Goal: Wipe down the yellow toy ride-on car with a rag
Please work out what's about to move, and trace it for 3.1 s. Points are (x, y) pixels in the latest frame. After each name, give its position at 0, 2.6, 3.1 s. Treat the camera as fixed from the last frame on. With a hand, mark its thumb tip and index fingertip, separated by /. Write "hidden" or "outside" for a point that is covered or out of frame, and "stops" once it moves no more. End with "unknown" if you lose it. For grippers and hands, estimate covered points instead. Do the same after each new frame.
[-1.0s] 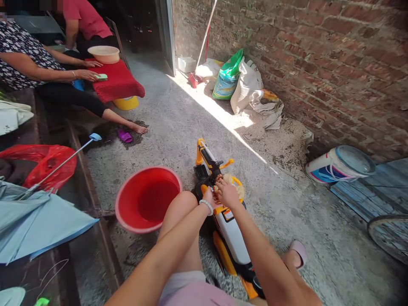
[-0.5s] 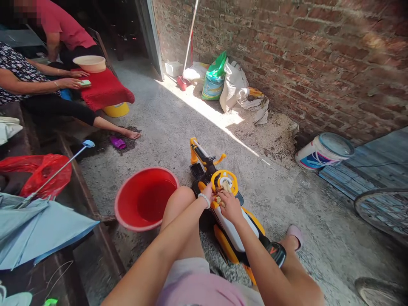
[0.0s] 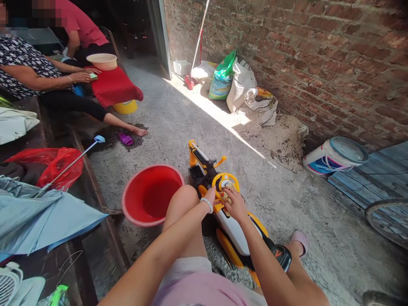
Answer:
tan rag: (227, 195) (226, 194) (229, 206)
right hand: (228, 201)/(223, 189) (224, 207)/(222, 192) (232, 214)/(228, 200)

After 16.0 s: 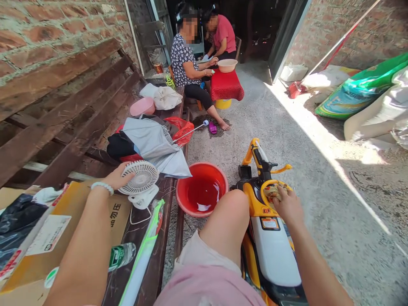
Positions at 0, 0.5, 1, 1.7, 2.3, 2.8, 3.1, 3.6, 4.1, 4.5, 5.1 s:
tan rag: (274, 193) (274, 196) (274, 194) (281, 183) (286, 192) (276, 206) (284, 210) (271, 212) (286, 240) (280, 239) (283, 233)
right hand: (275, 197)/(276, 188) (277, 199)/(279, 190) (276, 199)/(279, 192) (275, 192)/(269, 178) (288, 195)/(291, 188) (272, 214)/(271, 202) (283, 219)/(282, 206) (268, 218)/(267, 205) (291, 245)/(293, 235) (264, 231)/(261, 219) (284, 232)/(283, 226)

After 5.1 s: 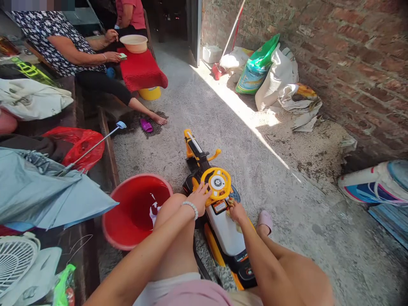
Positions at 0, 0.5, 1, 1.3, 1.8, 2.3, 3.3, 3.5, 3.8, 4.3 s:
tan rag: (233, 209) (240, 228) (244, 226) (236, 239) (233, 233) (244, 229) (236, 231) (229, 227) (239, 225) (254, 250)
right hand: (233, 208)/(232, 203) (226, 219)/(226, 209) (238, 231)/(241, 222) (220, 233)/(216, 221) (218, 245)/(211, 240) (239, 234)/(239, 225) (230, 237)/(227, 224) (231, 236)/(227, 226) (238, 234)/(239, 223) (255, 259)/(255, 241)

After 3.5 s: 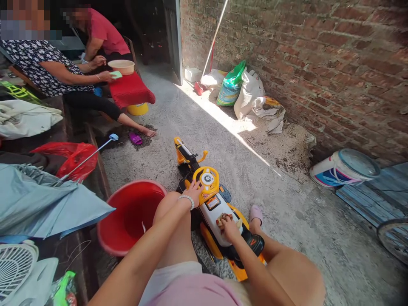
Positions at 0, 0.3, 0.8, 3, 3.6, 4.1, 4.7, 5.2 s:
tan rag: (223, 222) (232, 219) (246, 234) hidden hidden hidden (260, 242) (246, 255)
left hand: (195, 200)/(203, 187) (196, 201)/(204, 187) (198, 199)/(204, 186) (223, 278)/(237, 268) unknown
right hand: (226, 229)/(221, 222) (231, 226)/(231, 217) (247, 241)/(245, 227) unknown

